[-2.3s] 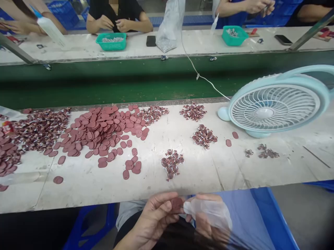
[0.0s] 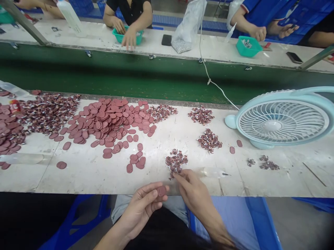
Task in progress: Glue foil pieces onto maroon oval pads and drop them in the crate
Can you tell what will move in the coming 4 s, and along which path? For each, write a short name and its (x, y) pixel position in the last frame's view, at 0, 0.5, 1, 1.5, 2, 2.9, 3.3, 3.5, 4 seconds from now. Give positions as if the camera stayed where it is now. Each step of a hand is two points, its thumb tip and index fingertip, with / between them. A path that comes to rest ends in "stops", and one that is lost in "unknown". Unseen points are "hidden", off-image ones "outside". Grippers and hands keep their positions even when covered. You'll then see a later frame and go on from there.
maroon oval pad: (161, 191) (166, 194) (174, 199) (175, 196) (174, 196) hidden hidden hidden hidden
maroon oval pad: (129, 168) (129, 168) (129, 168) (129, 168) (129, 168) (126, 173) (125, 175) (126, 175) (142, 192)
shiny maroon foil piece: (172, 176) (177, 196) (176, 199) (176, 196) (176, 195) (204, 201) hidden hidden hidden
left hand: (158, 190)/(162, 185) (165, 195)/(166, 188) (172, 202)/(169, 205) (173, 200)/(172, 205) (173, 199)/(172, 203) unknown
right hand: (183, 183)/(173, 175) (178, 196)/(175, 195) (175, 201)/(174, 201) (175, 199)/(175, 199) (175, 201)/(174, 198) (202, 196)/(201, 195) (196, 193)/(198, 192) (196, 192)/(198, 192) (228, 200)/(211, 203)

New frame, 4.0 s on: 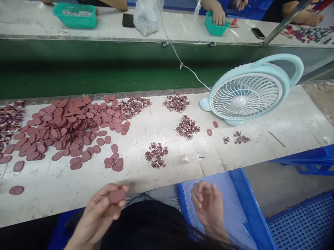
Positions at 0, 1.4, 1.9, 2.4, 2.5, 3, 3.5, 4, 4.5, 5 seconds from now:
translucent glue bottle: (191, 158) hidden hidden (187, 196) (190, 183) (191, 158) stops
maroon oval pad: (117, 196) (156, 197) (155, 198) (154, 199) (153, 197) (139, 191) (137, 191) (145, 191) (151, 196) (152, 196)
shiny maroon foil piece: hidden hidden hidden hidden hidden hidden (164, 170) (161, 184) (154, 196) (153, 194)
left hand: (113, 193)/(116, 186) (153, 199)/(154, 191) (153, 200)/(153, 191) (151, 199)/(152, 190) (150, 199)/(151, 190) (136, 192)/(138, 183) (133, 193)/(137, 184) (142, 196)/(143, 188) (149, 201)/(147, 201) (150, 200)/(149, 204)

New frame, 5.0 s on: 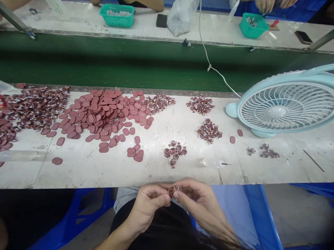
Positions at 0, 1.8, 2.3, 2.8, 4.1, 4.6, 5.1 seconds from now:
maroon oval pad: (131, 151) (134, 155) (131, 162) (131, 165) (179, 197) (178, 198) (175, 196)
shiny maroon foil piece: (174, 190) (206, 195) hidden hidden hidden hidden hidden
left hand: (171, 196)/(169, 199) (133, 155)/(126, 153) (134, 164)/(126, 158) (132, 159)/(126, 160) (178, 202)/(177, 190) (176, 201)/(176, 190) (174, 202)/(174, 190)
right hand: (174, 193)/(171, 190) (207, 195)/(207, 192) (194, 187)/(193, 186) (205, 188)/(202, 189) unknown

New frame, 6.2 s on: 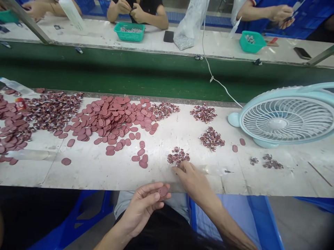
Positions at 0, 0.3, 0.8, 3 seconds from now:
maroon oval pad: (162, 192) (166, 188) (176, 197) hidden
maroon oval pad: (136, 158) (136, 158) (136, 158) (128, 161)
shiny maroon foil piece: (177, 167) (186, 185) (179, 197) hidden
left hand: (161, 193)/(163, 185) (165, 192)/(165, 184) (174, 205)/(171, 193) (134, 160)/(130, 156)
right hand: (182, 175)/(174, 169) (183, 188)/(182, 183) (179, 200)/(174, 195) unknown

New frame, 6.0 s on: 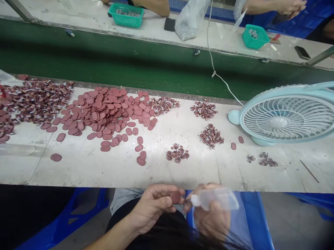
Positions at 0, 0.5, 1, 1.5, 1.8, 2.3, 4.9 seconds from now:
translucent glue bottle: (216, 199) (224, 170) stops
maroon oval pad: (175, 197) (164, 189) (159, 187) (161, 188) (164, 188) (170, 194) hidden
maroon oval pad: (141, 161) (141, 161) (141, 161) (141, 161) (141, 161) (141, 161) (132, 167)
shiny maroon foil piece: hidden hidden hidden (182, 161) (180, 187) (173, 193) hidden
left hand: (174, 199)/(177, 190) (164, 187)/(167, 183) (159, 185)/(162, 180) (160, 187)/(163, 181) (163, 190)/(164, 181) (170, 201)/(166, 199) (130, 167)/(130, 162)
right hand: (214, 196)/(206, 187) (225, 177)/(207, 166) (188, 176)/(182, 167) (183, 157)/(185, 159) (181, 190)/(177, 184) (172, 197)/(167, 190) unknown

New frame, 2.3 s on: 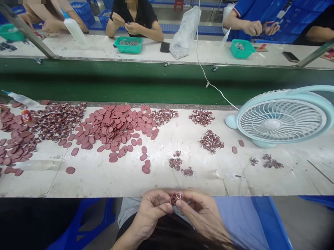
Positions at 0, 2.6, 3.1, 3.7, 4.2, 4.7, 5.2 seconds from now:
translucent glue bottle: (223, 174) (223, 174) (223, 174) (223, 174) (223, 174) (223, 174) (218, 192)
maroon oval pad: (146, 169) (140, 176) (141, 178) (143, 178) (149, 184) (179, 201) (177, 207)
shiny maroon foil piece: (177, 198) hidden hidden (206, 204) (208, 201) hidden hidden
left hand: (174, 207)/(171, 205) (136, 176)/(136, 171) (137, 176)/(137, 171) (133, 177)/(138, 171) (138, 183)/(145, 176) (177, 200)/(180, 193) (179, 201)/(178, 192)

